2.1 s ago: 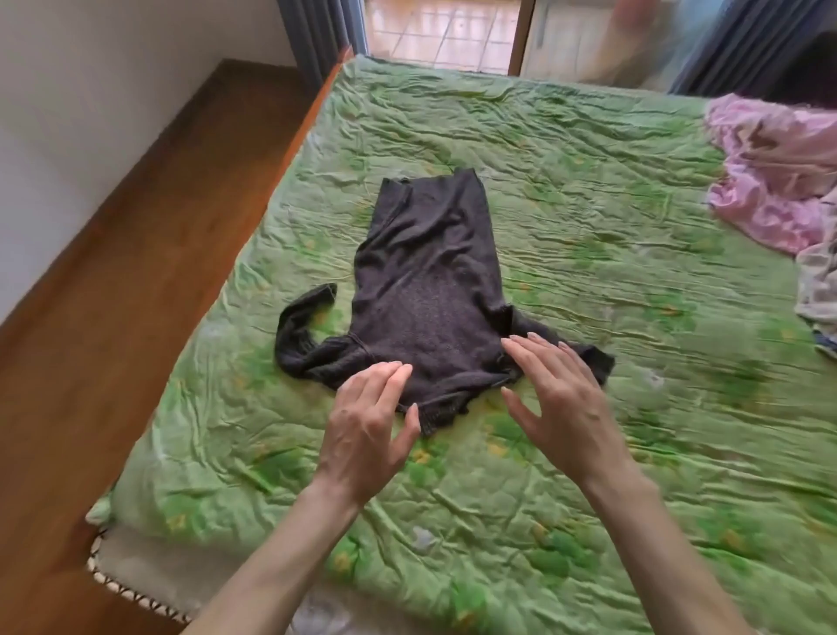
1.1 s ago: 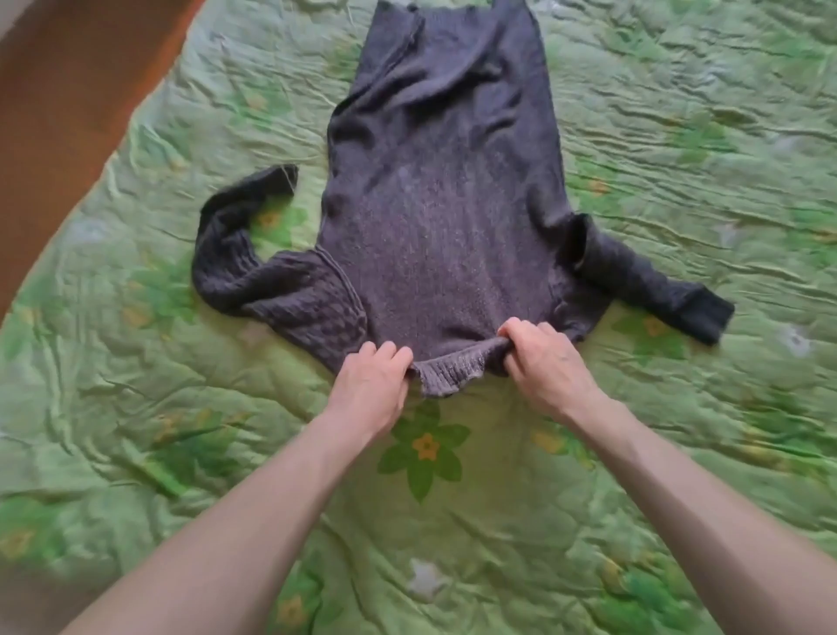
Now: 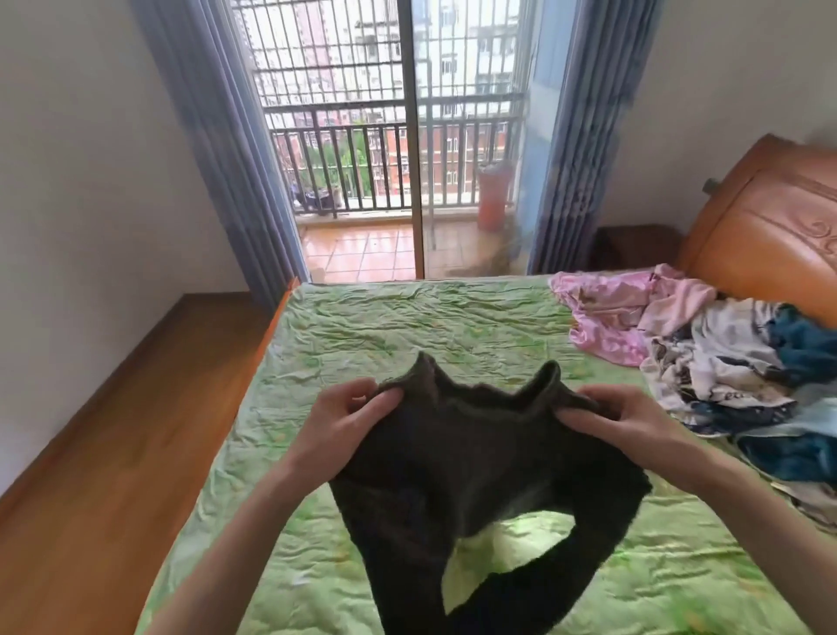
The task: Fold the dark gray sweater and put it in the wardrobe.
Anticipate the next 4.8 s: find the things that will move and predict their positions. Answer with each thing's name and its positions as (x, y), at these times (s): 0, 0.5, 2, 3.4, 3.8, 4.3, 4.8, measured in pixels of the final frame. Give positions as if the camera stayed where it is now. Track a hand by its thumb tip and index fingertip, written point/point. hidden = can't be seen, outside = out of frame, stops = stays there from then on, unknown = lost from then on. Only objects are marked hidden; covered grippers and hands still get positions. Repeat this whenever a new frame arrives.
dark gray knit sweater: (477, 504) (495, 526) (578, 591) (496, 532) (497, 539) stops
left hand: (399, 391)/(378, 419) (441, 328)/(420, 354) (430, 386)/(398, 407) (441, 395)/(430, 402) (462, 454)/(457, 440) (465, 469)/(459, 445) (472, 468)/(461, 448)
right hand: (558, 417)/(554, 420) (617, 395)/(617, 413) (681, 431)/(688, 452) (541, 401)/(548, 408) (506, 457)/(505, 438) stops

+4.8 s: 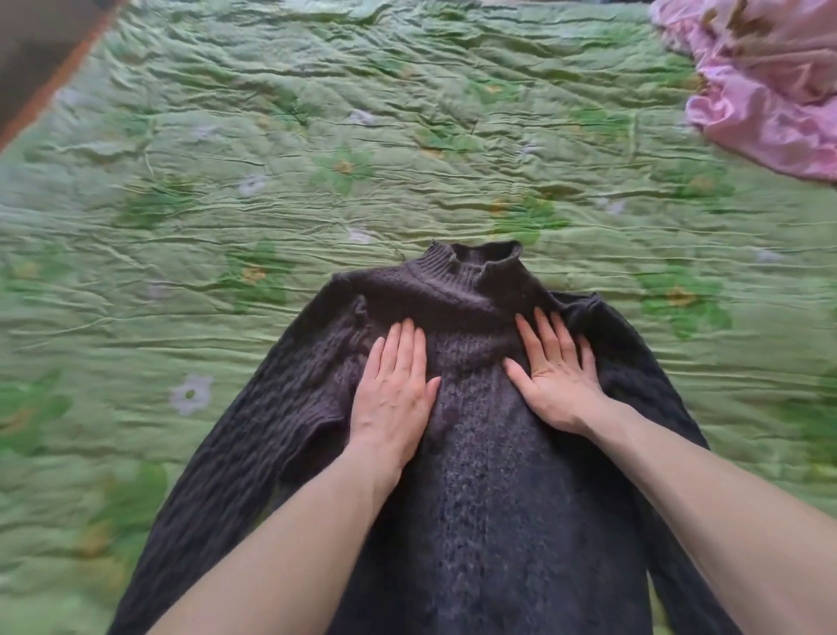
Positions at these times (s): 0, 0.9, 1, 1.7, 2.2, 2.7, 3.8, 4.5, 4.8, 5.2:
dark gray knit sweater: (487, 517) (446, 526) (447, 501) (475, 579) (428, 469) (395, 458) (456, 568) (453, 537) (454, 540) (455, 533)
left hand: (436, 372)/(415, 325) (631, 449)/(609, 400) (658, 427)/(632, 382) (682, 362)/(693, 341) (735, 451)/(686, 372) (733, 455)/(692, 392) (535, 368)/(519, 402) (304, 349)/(301, 369) (308, 350)/(302, 367) (301, 359)/(293, 353)
right hand: (506, 359)/(519, 315) (771, 433)/(783, 442) (807, 455)/(796, 447) outside outside outside (740, 441)/(712, 392) (581, 340)/(603, 322) (557, 386)/(577, 346) (541, 393)/(573, 350)

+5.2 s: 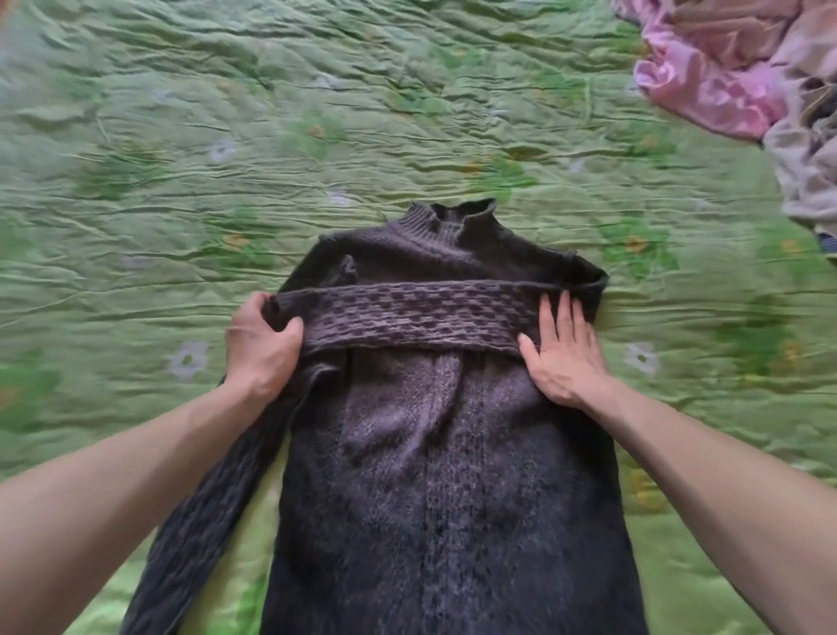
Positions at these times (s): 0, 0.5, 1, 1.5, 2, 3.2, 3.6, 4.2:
dark gray knit sweater: (452, 465) (455, 478) (404, 484) (378, 491) (324, 488) (271, 527) (381, 495) (451, 466)
left hand: (298, 317)/(291, 312) (270, 352)/(243, 357) (176, 364)/(175, 363) (91, 434)/(84, 441) outside (20, 304)/(36, 330) (162, 286)/(180, 274) (278, 286)/(264, 264)
right hand: (521, 336)/(547, 297) (526, 337)/(548, 299) (310, 324)/(306, 279) (260, 303)/(238, 261) (242, 313)/(236, 285) (61, 387)/(52, 349) (320, 198)/(315, 200) (561, 301)/(564, 311)

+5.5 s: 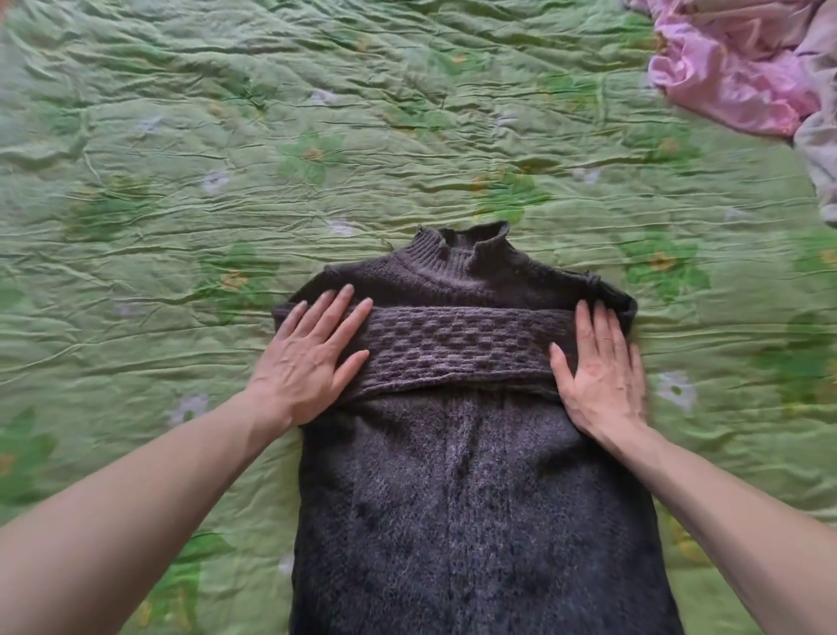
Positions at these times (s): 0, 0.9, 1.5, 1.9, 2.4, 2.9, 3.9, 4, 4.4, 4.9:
dark gray knit sweater: (473, 504) (463, 498) (467, 505) (473, 512) (473, 512) (473, 512) (473, 512) (473, 512) (473, 512) (476, 525)
left hand: (365, 351)/(366, 299) (362, 316)/(383, 299) (405, 319)/(379, 310) (388, 352)/(360, 298) (385, 358)/(367, 308) (453, 432)/(445, 365) outside outside outside outside
right hand: (556, 349)/(582, 305) (568, 305)/(577, 294) (539, 294)/(542, 278) (538, 348)/(583, 294) (542, 348)/(582, 301) (496, 422)/(505, 356) outside outside outside outside

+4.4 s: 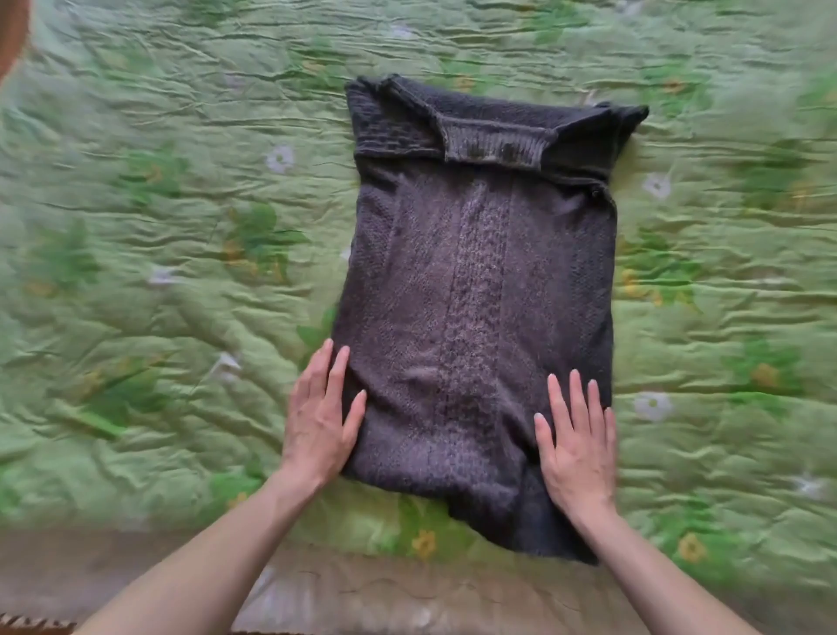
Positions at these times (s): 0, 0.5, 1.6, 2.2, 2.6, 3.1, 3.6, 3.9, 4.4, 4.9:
dark gray knit sweater: (477, 308) (478, 304) (475, 311) (472, 311) (470, 316) (476, 277) (477, 233) (479, 228) (483, 213) (483, 213)
left hand: (360, 392)/(342, 348) (356, 448)/(349, 439) (302, 484)/(322, 467) (305, 493)/(315, 464) (316, 468)/(319, 456) (329, 312)/(322, 317) (342, 182)/(344, 183) (347, 157)/(349, 168) (377, 169)/(357, 138) (425, 265)/(434, 225)
right hand: (542, 419)/(557, 382) (562, 501)/(565, 496) (582, 591)/(565, 509) (608, 558)/(571, 519) (615, 519)/(592, 501) (632, 375)/(630, 381) (635, 210)/(634, 226) (626, 199)/(625, 214) (607, 210)/(634, 189) (554, 252)/(569, 210)

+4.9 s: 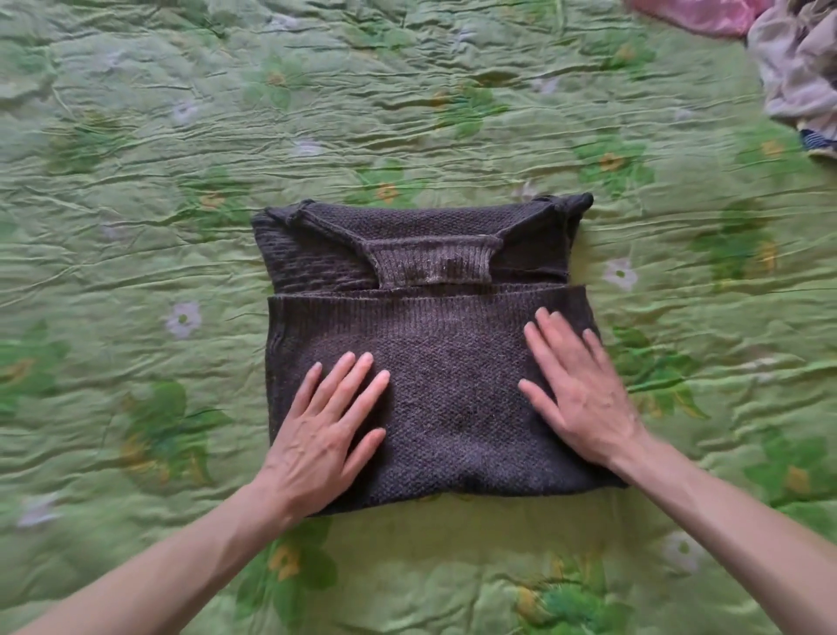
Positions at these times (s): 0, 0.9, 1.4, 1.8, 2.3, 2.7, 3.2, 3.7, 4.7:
dark gray knit sweater: (434, 354) (441, 370) (453, 491) (451, 447) (447, 386) (444, 354) (439, 361) stops
left hand: (379, 428)/(382, 373) (279, 525)/(329, 456) outside/(299, 609) (240, 524)/(238, 521) (230, 331)/(238, 334) (263, 278)/(255, 291) (383, 335)/(368, 290) (366, 338)/(343, 288) (366, 351)/(340, 298)
right hand: (528, 379)/(534, 325) (656, 505)/(595, 443) outside/(637, 617) (682, 511)/(694, 499) (649, 320)/(649, 326) (607, 277)/(616, 290) (481, 332)/(486, 289) (527, 320)/(538, 284) (535, 342)/(557, 301)

